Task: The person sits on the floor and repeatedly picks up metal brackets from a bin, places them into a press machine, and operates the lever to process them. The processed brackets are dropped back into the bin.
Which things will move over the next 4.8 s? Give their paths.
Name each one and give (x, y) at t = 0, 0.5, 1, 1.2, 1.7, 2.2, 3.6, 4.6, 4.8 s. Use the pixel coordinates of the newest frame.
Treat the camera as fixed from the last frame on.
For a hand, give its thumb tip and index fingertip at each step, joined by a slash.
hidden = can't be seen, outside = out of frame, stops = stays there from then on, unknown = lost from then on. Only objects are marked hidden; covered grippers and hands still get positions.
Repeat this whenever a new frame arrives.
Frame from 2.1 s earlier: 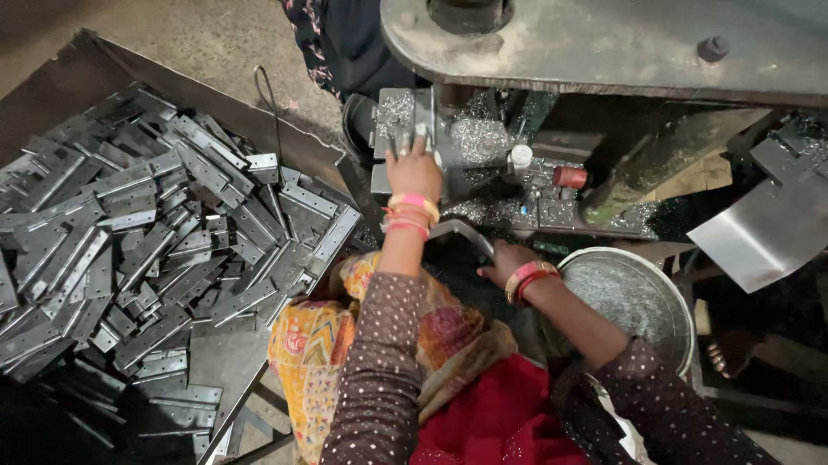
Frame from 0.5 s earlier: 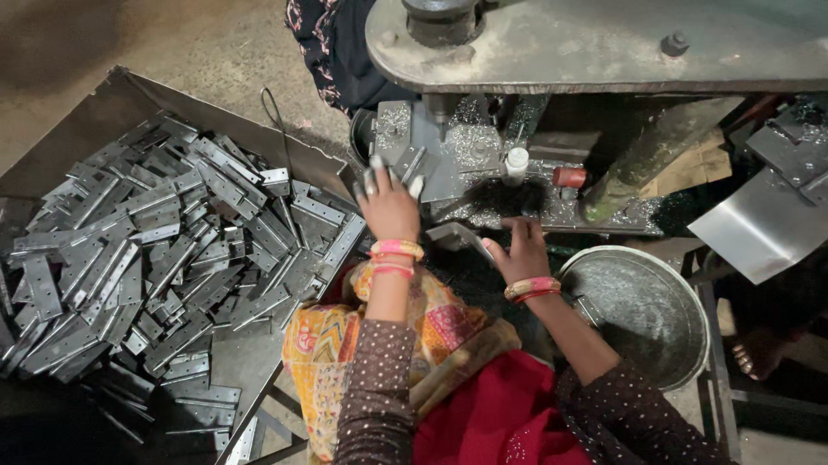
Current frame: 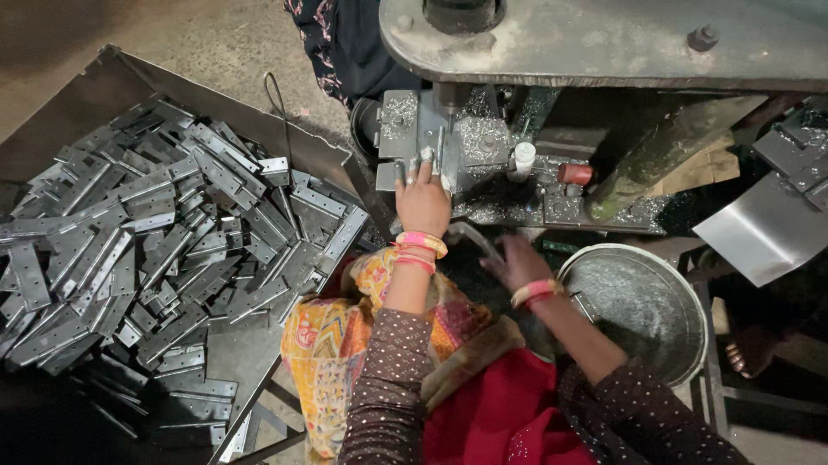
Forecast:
bent metal lever handle: (476, 238) (474, 230) (476, 238) (475, 237) (476, 235) (487, 230) (507, 226) (475, 235) (475, 235)
steel hinge bracket: (437, 150) (434, 141) (435, 135) (437, 127) (435, 122) (437, 114) stops
steel hinge bracket: hidden hidden hidden hidden hidden hidden (273, 221) (430, 164) (438, 172)
left hand: (442, 188)/(434, 180) (438, 182)/(431, 174) (441, 186)/(434, 179) (445, 168)/(440, 165) (437, 156)/(434, 159) (429, 183)/(425, 172) (291, 222)/(281, 217) (430, 191)/(413, 166) (455, 204)/(431, 190)
right hand: (479, 260)/(497, 241) (486, 269)/(501, 249) (480, 279)/(498, 255) (475, 270)/(485, 240) (481, 274)/(496, 255) (493, 270)/(515, 252) (531, 269)/(551, 257) (484, 271)/(503, 254) (481, 272)/(501, 253)

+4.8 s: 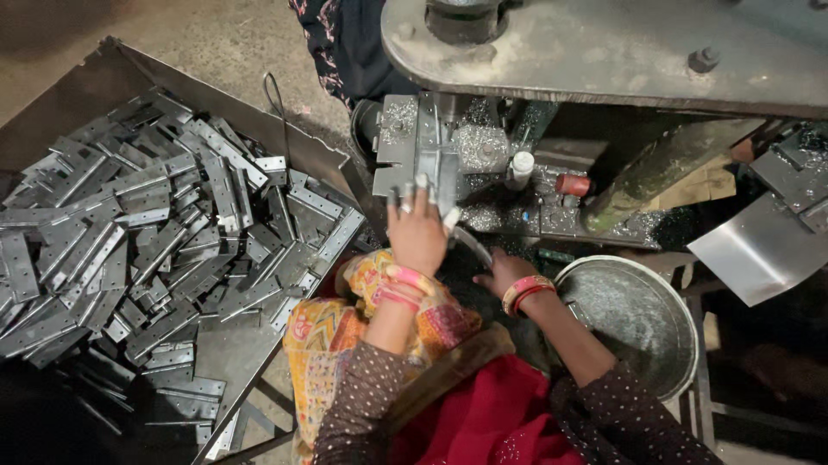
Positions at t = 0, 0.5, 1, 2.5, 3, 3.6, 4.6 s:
steel hinge bracket: (436, 178) (437, 157) (438, 157) (439, 136) (433, 124) (433, 125) (448, 199)
left hand: (452, 210)/(428, 196) (441, 197)/(431, 188) (440, 201)/(431, 192) (441, 178)/(437, 174) (435, 159)/(432, 157) (429, 152)/(428, 153) (450, 216)/(450, 204)
right hand: (476, 279)/(496, 260) (482, 286)/(496, 278) (476, 275)/(494, 260) (481, 287)/(499, 271) (476, 289)/(493, 278) (474, 279)/(492, 265) (490, 232)/(516, 214)

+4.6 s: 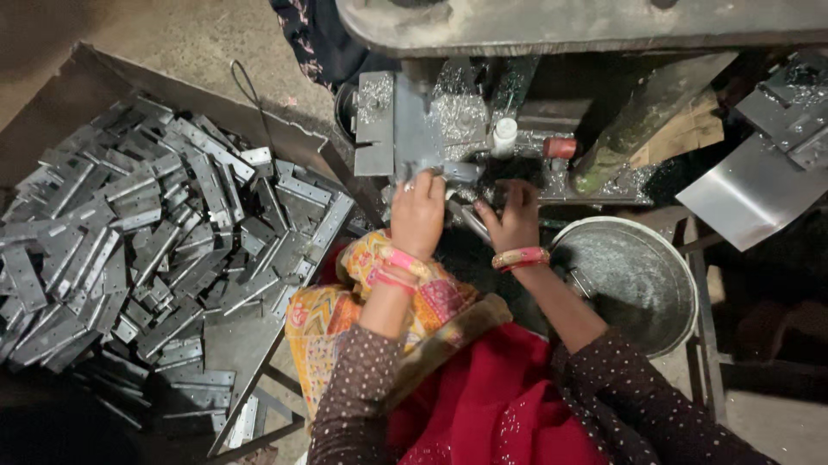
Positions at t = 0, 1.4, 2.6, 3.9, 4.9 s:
bent metal lever handle: (466, 216) (462, 228) (464, 228) (474, 222) (484, 205)
steel hinge bracket: (433, 173) (418, 136) (416, 121) (420, 100) (411, 90)
left hand: (437, 190)/(436, 178) (425, 181)/(415, 177) (424, 169)/(415, 161) (423, 150)/(417, 155) (221, 195)/(218, 193)
right hand: (480, 204)/(504, 182) (471, 263)/(489, 240) (475, 264)/(489, 252) (483, 260)/(495, 241) (504, 245)/(526, 227)

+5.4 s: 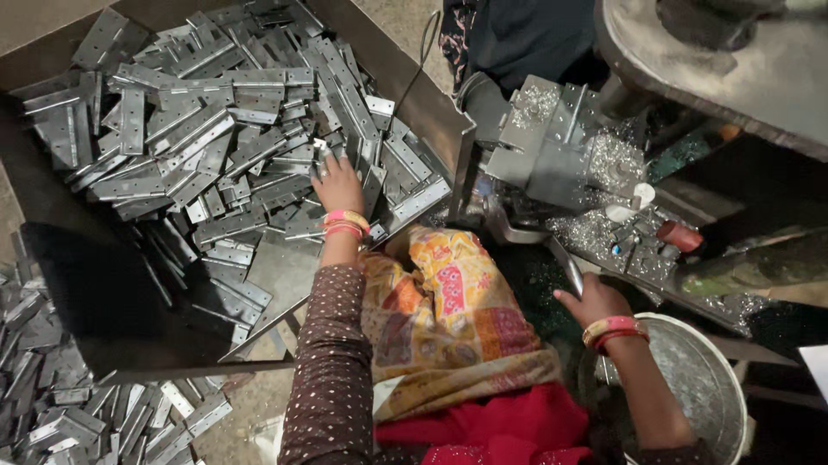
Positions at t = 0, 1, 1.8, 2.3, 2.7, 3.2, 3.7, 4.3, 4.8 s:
bent metal lever handle: (554, 245) (542, 246) (547, 247) (537, 258) (542, 253) (549, 245) (545, 244) (545, 244) (558, 255)
steel hinge bracket: (334, 155) (465, 145) (546, 153) (545, 155) (548, 140) (556, 130) (555, 123) (550, 139) (531, 197)
left hand: (360, 166)/(341, 151) (448, 157)/(436, 122) (542, 200)/(530, 177) (536, 195)/(528, 179) (537, 172)/(534, 168) (543, 170)/(542, 163) (536, 166)/(535, 167) (542, 182)/(540, 173) (546, 210)/(543, 199)
right hand: (557, 292)/(585, 286) (543, 292)/(571, 287) (540, 283)/(571, 274) (532, 302)/(554, 297) (538, 292)/(564, 282) (539, 286)/(564, 278) (541, 287)/(567, 276) (554, 264)/(585, 256) (581, 251)/(635, 239)

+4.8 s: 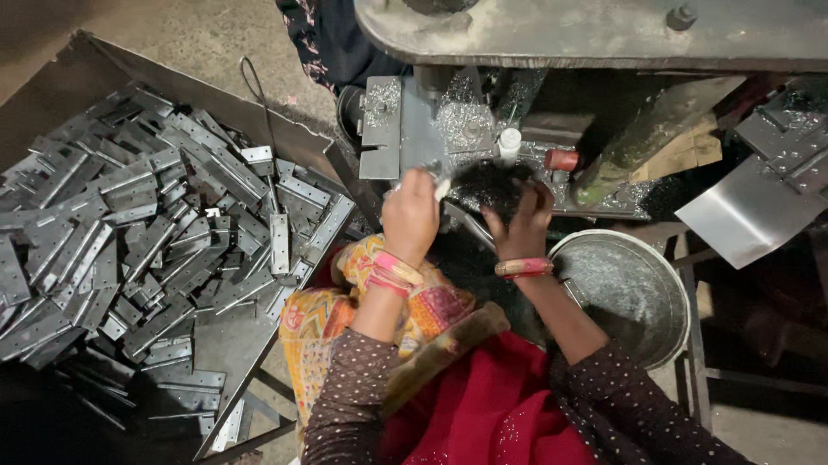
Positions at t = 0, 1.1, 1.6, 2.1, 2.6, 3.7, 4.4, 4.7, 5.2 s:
bent metal lever handle: (467, 221) (465, 220) (464, 231) (464, 235) (465, 234) (477, 206) (483, 209) (485, 210) (471, 217)
steel hinge bracket: (424, 181) (425, 141) (425, 141) (422, 127) (425, 109) (419, 99) stops
steel hinge bracket: hidden hidden hidden hidden hidden (254, 228) (260, 228) (259, 227) (317, 151)
shiny folded steel hinge: (279, 243) (279, 243) (279, 243) (279, 243) (279, 243) (271, 215) stops
left hand: (434, 187)/(428, 179) (434, 178)/(425, 175) (426, 178)/(419, 171) (429, 172)/(424, 171) (435, 158)/(430, 159) (293, 234)/(284, 226) (279, 235)/(268, 228) (280, 232)/(276, 227) (306, 191)/(291, 166)
right hand: (484, 210)/(520, 180) (480, 214)/(510, 186) (472, 271)/(487, 244) (476, 274)/(491, 256) (475, 268)/(494, 251) (497, 250)/(521, 232) (504, 253)/(523, 237) (504, 253)/(523, 238) (485, 259)/(506, 240)

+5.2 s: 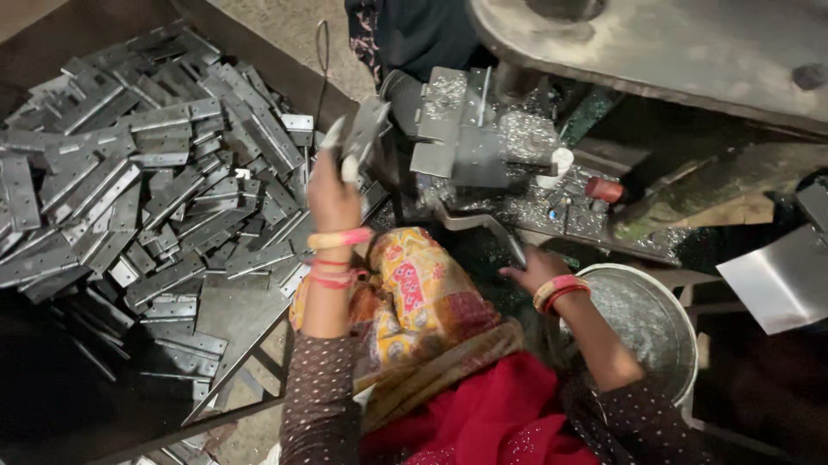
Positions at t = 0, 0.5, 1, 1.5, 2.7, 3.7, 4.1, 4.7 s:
bent metal lever handle: (497, 227) (484, 226) (483, 226) (484, 222) (488, 223) (490, 225) (487, 236) (485, 240)
steel hinge bracket: (366, 132) (436, 144) (443, 147) (443, 150) (456, 150) (475, 132) stops
left hand: (343, 170)/(335, 142) (416, 173)/(419, 156) (419, 178)/(431, 162) (434, 194)/(428, 159) (456, 189)/(436, 167) (467, 166)/(462, 157) (468, 157)/(459, 156) (468, 170)/(459, 162)
right hand: (503, 272)/(526, 257) (490, 271)/(511, 256) (488, 266)/(512, 257) (489, 261)/(511, 251) (492, 263)/(516, 249) (493, 269)/(511, 256) (491, 280)/(510, 268) (485, 280)/(506, 264)

